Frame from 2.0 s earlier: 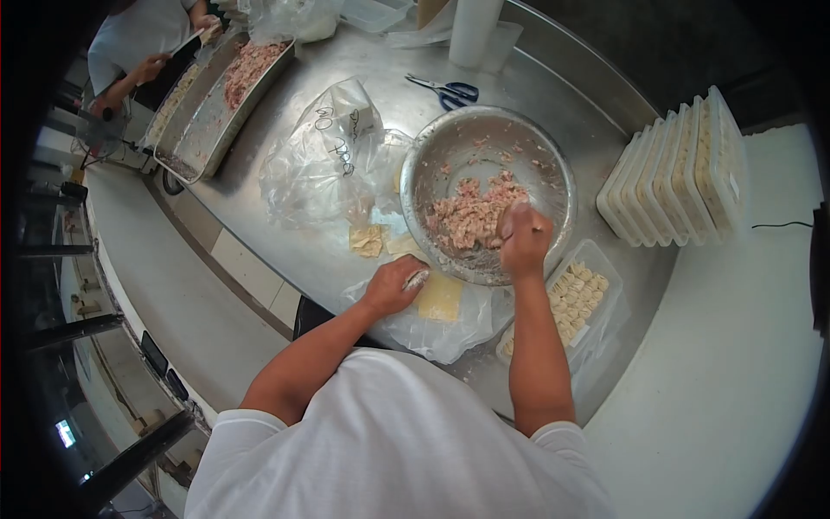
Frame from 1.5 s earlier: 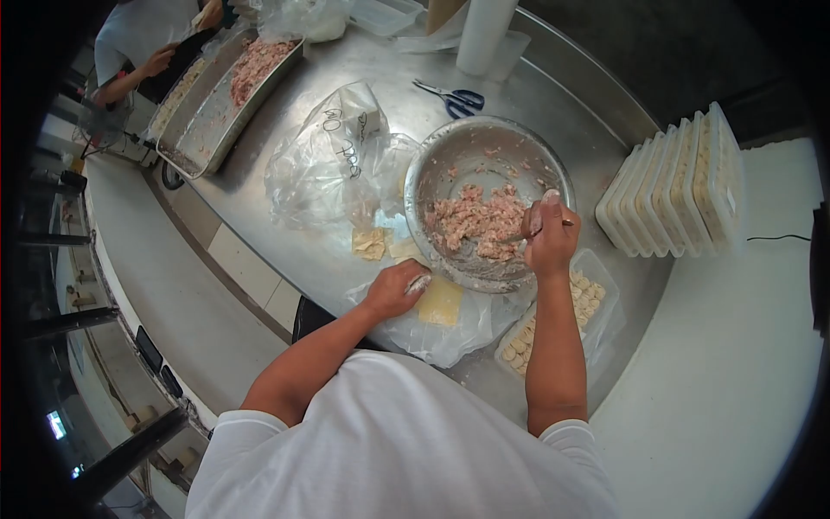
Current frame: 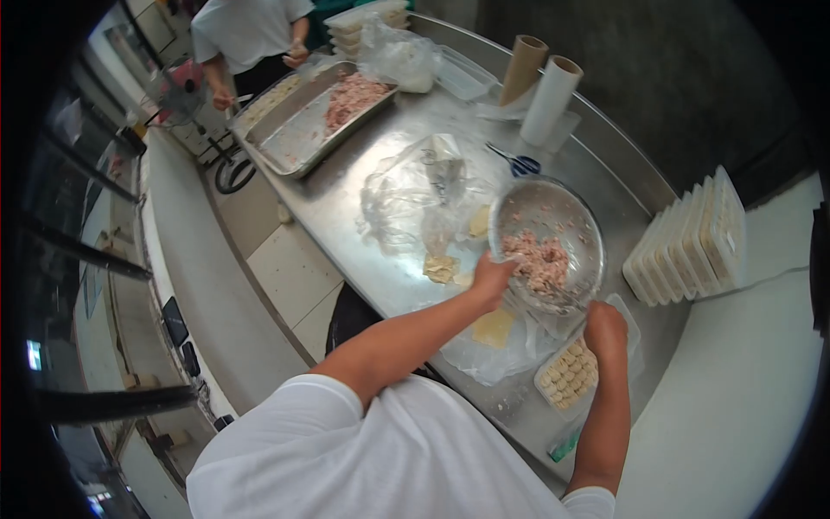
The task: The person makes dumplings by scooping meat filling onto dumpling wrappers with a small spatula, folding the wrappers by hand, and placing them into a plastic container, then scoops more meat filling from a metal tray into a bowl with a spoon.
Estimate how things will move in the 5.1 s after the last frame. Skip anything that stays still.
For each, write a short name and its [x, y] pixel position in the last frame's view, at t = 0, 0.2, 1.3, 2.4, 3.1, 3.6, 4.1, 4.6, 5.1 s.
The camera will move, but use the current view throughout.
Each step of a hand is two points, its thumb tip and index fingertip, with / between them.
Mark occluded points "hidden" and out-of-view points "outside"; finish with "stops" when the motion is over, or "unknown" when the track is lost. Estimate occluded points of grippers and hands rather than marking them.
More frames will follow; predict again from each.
round steel mixing bowl: [547, 244] [549, 241] [249, 261] [282, 210] stops
small metal spatula: [575, 304] [582, 297] [308, 235] [352, 94] [343, 112] [332, 132] [324, 153] [341, 114] [343, 136]
rectangular metal tray: [318, 117] [318, 117] [318, 117] [318, 117] [305, 127] [288, 130] stops
left hand: [518, 258]/[514, 249] [519, 248]/[516, 229] [232, 290]/[231, 277] [266, 256]/[265, 250] [266, 246]/[265, 242] [267, 246]/[267, 243] [271, 249]/[271, 246] [272, 242]/[271, 238] [272, 243]/[270, 238]
right hand: [595, 318]/[593, 314] [611, 325]/[607, 320] [341, 263]/[328, 250] [367, 91]/[365, 94] [354, 104]/[345, 111] [343, 125]/[335, 128] [348, 139]/[332, 145] [350, 108]/[351, 112] [354, 126]/[350, 128]

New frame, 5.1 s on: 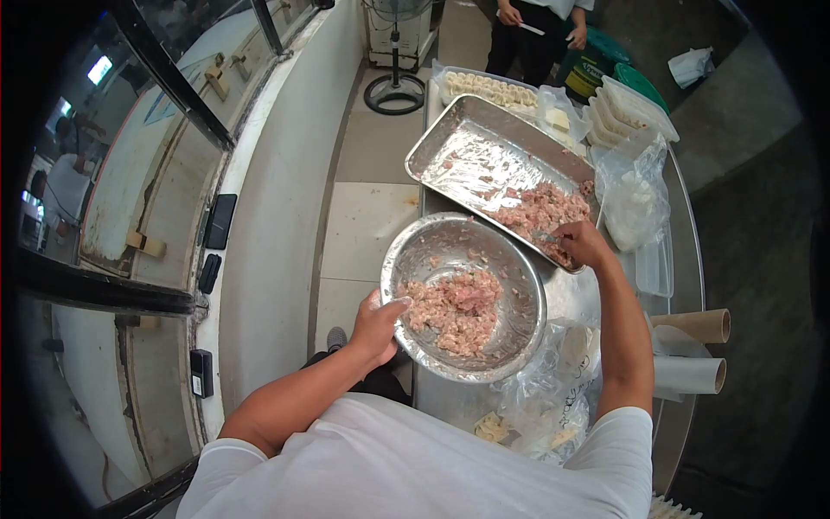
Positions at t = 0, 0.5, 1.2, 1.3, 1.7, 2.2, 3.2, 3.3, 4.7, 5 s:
small metal spatula: [545, 237] [547, 250] [545, 227] [541, 228] [531, 261] [528, 267] [555, 248] [555, 249] [553, 247] [537, 270]
right hand: [563, 243]/[556, 236] [564, 261]/[558, 248] [562, 230]/[554, 223] [553, 234]/[547, 228] [560, 270]/[551, 262] [568, 280]/[554, 271] [567, 258]/[560, 252] [570, 259]/[564, 250] [565, 252]/[559, 246] [568, 289]/[561, 276]

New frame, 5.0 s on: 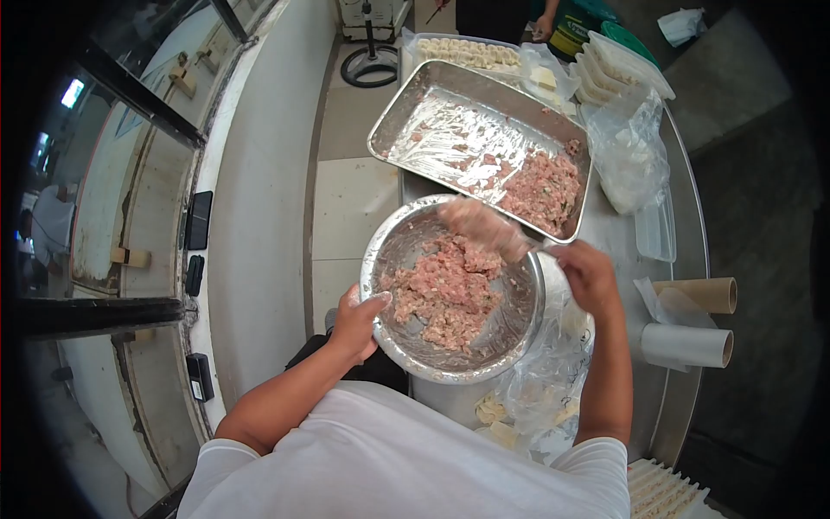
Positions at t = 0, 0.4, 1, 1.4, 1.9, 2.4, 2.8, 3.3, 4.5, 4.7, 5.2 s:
round steel mixing bowl: [453, 288] [453, 290] [451, 290] [448, 288] [442, 299] [514, 371] [594, 418] [586, 408] [602, 441] stops
small metal spatula: [525, 244] [564, 185] [551, 222] [481, 313] [474, 362] [521, 430] [598, 460] [611, 456] [617, 475] [621, 486] [600, 465]
left hand: [388, 297]/[387, 282] [388, 299]/[388, 284] [387, 299]/[386, 282] [382, 295]/[384, 277] [376, 287]/[390, 266] [449, 362]/[473, 325] [577, 410]/[589, 395] [571, 403]/[577, 389] [589, 458]/[585, 471] [616, 461]/[618, 456] [558, 436]/[577, 435]
right hand: [561, 263]/[551, 250] [602, 222]/[592, 210] [568, 228]/[562, 221] [504, 335]/[496, 321] [479, 388]/[479, 382] [503, 466]/[507, 458] [584, 480]/[587, 475] [600, 474]/[605, 468] [584, 495]/[580, 492] [590, 505]/[589, 496] [572, 482]/[569, 483]

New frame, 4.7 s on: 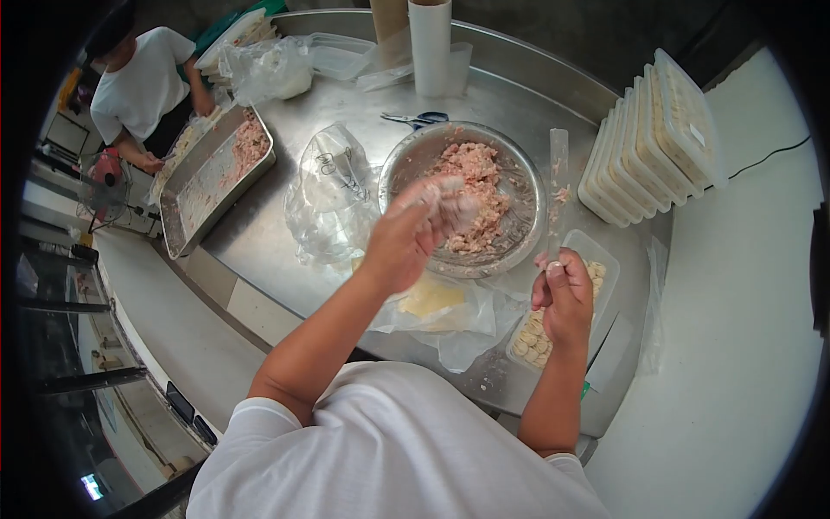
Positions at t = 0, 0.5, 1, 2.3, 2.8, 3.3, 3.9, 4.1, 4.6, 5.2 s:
small metal spatula: [556, 197] [529, 213] [516, 205] [498, 233] [508, 242] [507, 197] [498, 232] [507, 190] [474, 209] [489, 245]
left hand: [432, 197]/[457, 188] [421, 251]/[433, 228] [443, 324]/[449, 310] [418, 261]/[418, 254] [419, 263]/[420, 255] [418, 260]/[419, 253] [418, 259]/[418, 254] [418, 260]/[419, 254] [418, 260]/[419, 252] [428, 303]/[427, 296]
right hand: [552, 260]/[541, 253] [528, 261]/[524, 266] [546, 245]/[536, 230] [531, 237]/[524, 240] [537, 240]/[536, 239] [536, 215]/[528, 214] [522, 236]/[508, 236] [535, 201]/[524, 201] [514, 213]/[501, 211] [521, 261]/[513, 257]

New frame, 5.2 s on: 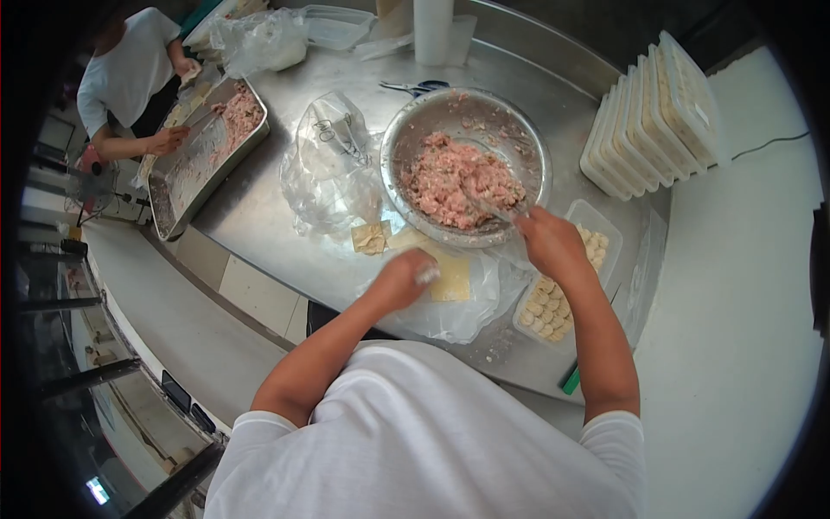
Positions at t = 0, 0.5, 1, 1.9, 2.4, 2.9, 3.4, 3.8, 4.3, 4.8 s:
small metal spatula: [498, 211] [500, 236] [495, 242] [475, 230] [547, 254] [436, 279] [515, 263] [460, 259] [522, 291] [599, 277]
yellow dumpling wrapper: [425, 274] [415, 267] [402, 258] [414, 253] [413, 256] [412, 258] [410, 255] [416, 235] [451, 254] [547, 285]
left hand: [433, 272]/[432, 265] [407, 260]/[413, 256] [389, 243]/[397, 235] [386, 233]/[408, 228] unknown
right hand: [531, 228]/[522, 224] [538, 249]/[526, 246] [536, 248]/[525, 240] [509, 280]/[502, 261] [559, 297]/[556, 274] [483, 320]/[470, 300] [547, 293]/[537, 272] [513, 299]/[504, 279] [552, 322]/[551, 310] [549, 296]/[547, 286]

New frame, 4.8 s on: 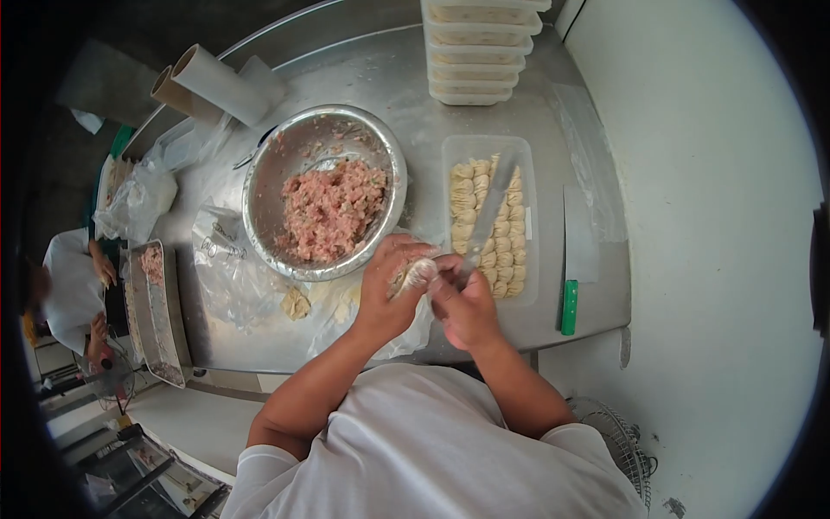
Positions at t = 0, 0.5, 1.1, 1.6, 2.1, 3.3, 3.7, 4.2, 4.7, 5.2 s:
small metal spatula: [486, 219] [577, 197] [550, 197] [543, 197] [540, 196] [535, 180] [349, 228] [338, 246] [346, 245] [335, 257]
yellow dumpling wrapper: [412, 276] [473, 172] [503, 164] [501, 159] [496, 158] [451, 166] hidden hidden hidden hidden
yellow dumpling wrapper: [377, 299] [377, 299] [377, 299] [377, 299] [377, 299] [377, 299] [377, 299] [376, 297] [373, 296] [323, 308]
left hand: [423, 270]/[430, 249] [478, 178]/[477, 164] [500, 167]/[502, 155] [496, 162]/[503, 147] [485, 162]/[495, 144] [423, 261]/[432, 240] [378, 315]/[378, 305] [376, 312]/[379, 301] [367, 299]/[365, 291] [290, 312]/[298, 298]
right hand: [431, 281]/[428, 268] [536, 231]/[546, 225] [537, 230]/[538, 226] [537, 229]/[539, 226] [538, 229]/[539, 225] [543, 226]/[543, 215] [389, 221]/[384, 220] [375, 228]/[370, 229] [380, 231]/[373, 232] [375, 253]/[364, 249]

